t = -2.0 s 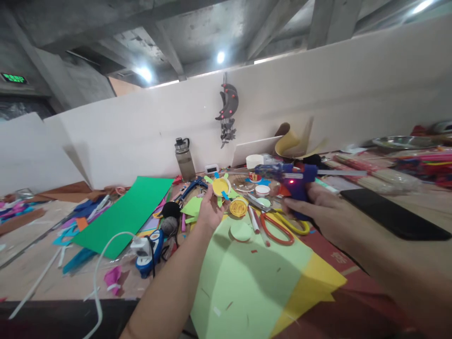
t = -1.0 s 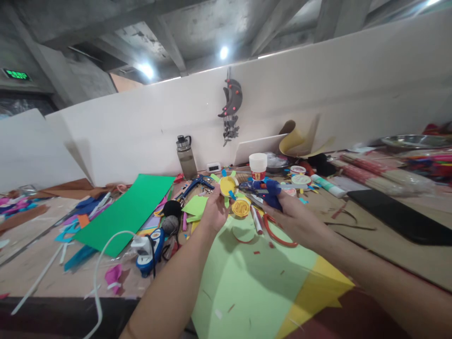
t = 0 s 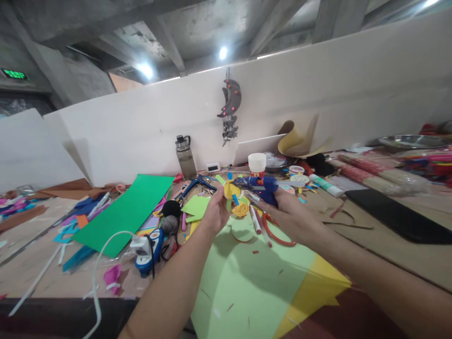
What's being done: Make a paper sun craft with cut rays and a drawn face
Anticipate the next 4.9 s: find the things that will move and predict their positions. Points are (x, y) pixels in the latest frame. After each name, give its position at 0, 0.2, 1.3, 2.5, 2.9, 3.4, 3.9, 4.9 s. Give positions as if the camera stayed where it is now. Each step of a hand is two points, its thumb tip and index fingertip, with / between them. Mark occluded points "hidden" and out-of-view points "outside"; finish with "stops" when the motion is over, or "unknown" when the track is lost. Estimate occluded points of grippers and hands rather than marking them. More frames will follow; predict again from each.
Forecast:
blue hot glue gun: (266, 186) (262, 188) (261, 192) (271, 189) (264, 189) (263, 190) hidden (290, 189)
right hand: (257, 198)/(251, 191) (255, 200)/(251, 196) (257, 204)/(250, 198) (262, 197)/(261, 193) (258, 200)/(254, 196) (257, 202)/(254, 200) unknown

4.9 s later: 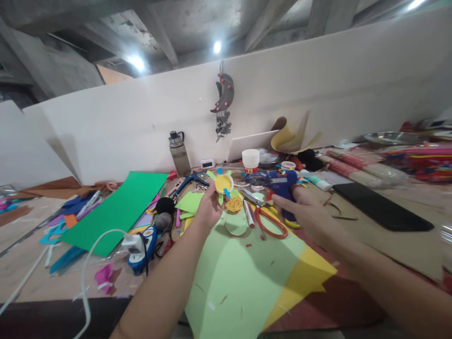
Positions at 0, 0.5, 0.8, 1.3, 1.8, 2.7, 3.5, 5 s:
blue hot glue gun: (281, 184) (306, 195) (321, 201) (345, 212) stops
yellow disc with green and blue paper rays: (223, 184) (222, 183) (221, 183) (215, 180) (216, 180) (211, 179) (225, 185) (231, 185)
orange-yellow disc with drawn face: (234, 202) (234, 202) (234, 202) (234, 202) (234, 202) (232, 202) (240, 182) (238, 184)
light green disc with red underside: (236, 224) (236, 224) (236, 224) (236, 224) (244, 192) hidden hidden hidden
left hand: (215, 180)/(217, 179) (213, 179)/(217, 181) (213, 179)/(216, 181) (206, 177)/(210, 179) (209, 178)/(211, 179) (203, 176)/(207, 177) (219, 181)/(223, 182) (232, 194)/(229, 179)

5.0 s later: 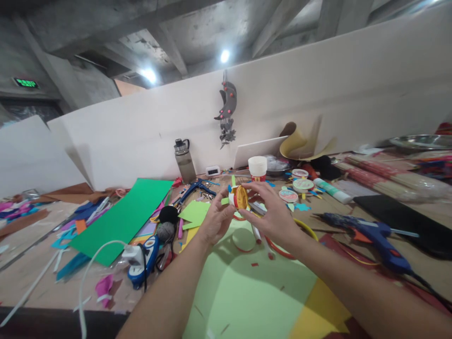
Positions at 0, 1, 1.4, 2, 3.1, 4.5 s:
left hand: (235, 207)/(233, 189) (233, 204)/(226, 206) (232, 203)/(229, 201) (234, 204)/(230, 191) (238, 208)/(231, 189) (238, 208)/(234, 191)
right hand: (242, 208)/(241, 187) (242, 207)/(239, 195) (242, 207)/(237, 195) (242, 208)/(235, 193) (243, 207)/(241, 186) (243, 208)/(243, 187)

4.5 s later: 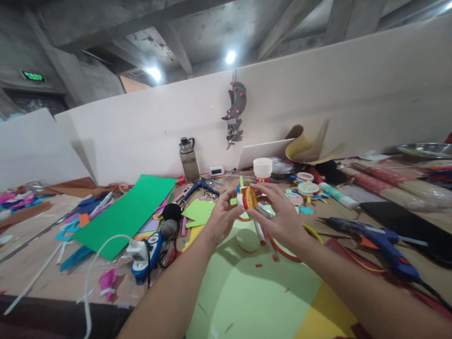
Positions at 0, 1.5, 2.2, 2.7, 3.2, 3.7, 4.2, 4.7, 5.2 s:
left hand: (245, 207)/(240, 191) (245, 200)/(248, 199) (244, 201)/(240, 193) (245, 200)/(243, 200) (240, 197)/(245, 200) (241, 199)/(245, 200) (237, 195)/(242, 198) (246, 206)/(244, 201) (248, 208)/(241, 201)
right hand: (250, 208)/(250, 186) (246, 208)/(250, 186) (254, 196)/(250, 192) (254, 194)/(250, 193) (254, 194)/(251, 192) (253, 195)/(253, 192) (255, 193)/(254, 192) (255, 193)/(256, 190) (248, 204)/(249, 190)

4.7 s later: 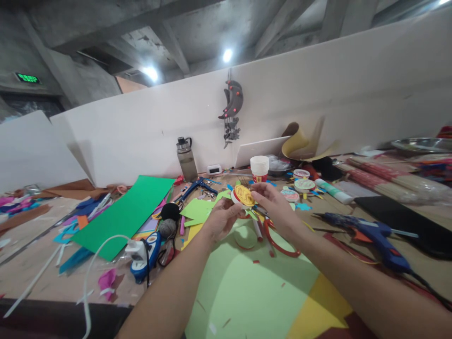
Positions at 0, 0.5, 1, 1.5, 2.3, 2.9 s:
left hand: (242, 204)/(241, 199) (244, 205)/(238, 199) (243, 205)/(237, 199) (241, 203)/(236, 197) (242, 204)/(235, 197) (239, 202)/(231, 198)
right hand: (251, 191)/(253, 187) (245, 202)/(246, 188) (245, 202)/(241, 190) (247, 202)/(239, 194) (245, 203)/(247, 187) (248, 201)/(251, 183)

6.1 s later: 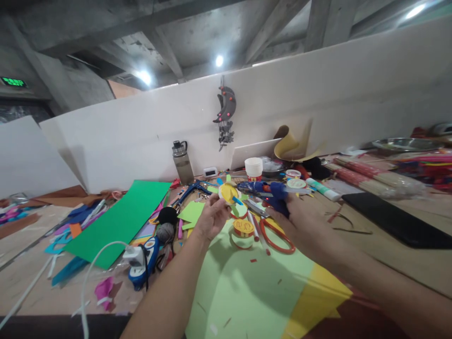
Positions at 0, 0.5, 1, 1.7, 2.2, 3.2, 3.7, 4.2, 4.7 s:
blue hot glue gun: (274, 192) (275, 194) (275, 194) (277, 195) (274, 194) (268, 202) (268, 203) (269, 204) (279, 201)
yellow disc with green and blue paper rays: (228, 194) (229, 194) (230, 195) (231, 195) (233, 197) (230, 199) (230, 199) (231, 200) (233, 203)
right hand: (268, 205)/(269, 202) (270, 206)/(271, 206) (271, 205)/(269, 205) (273, 207)/(275, 212) (268, 204)/(268, 206) (261, 214)/(260, 218) (264, 214)/(260, 216) (264, 214)/(259, 212) (271, 213)/(267, 211)

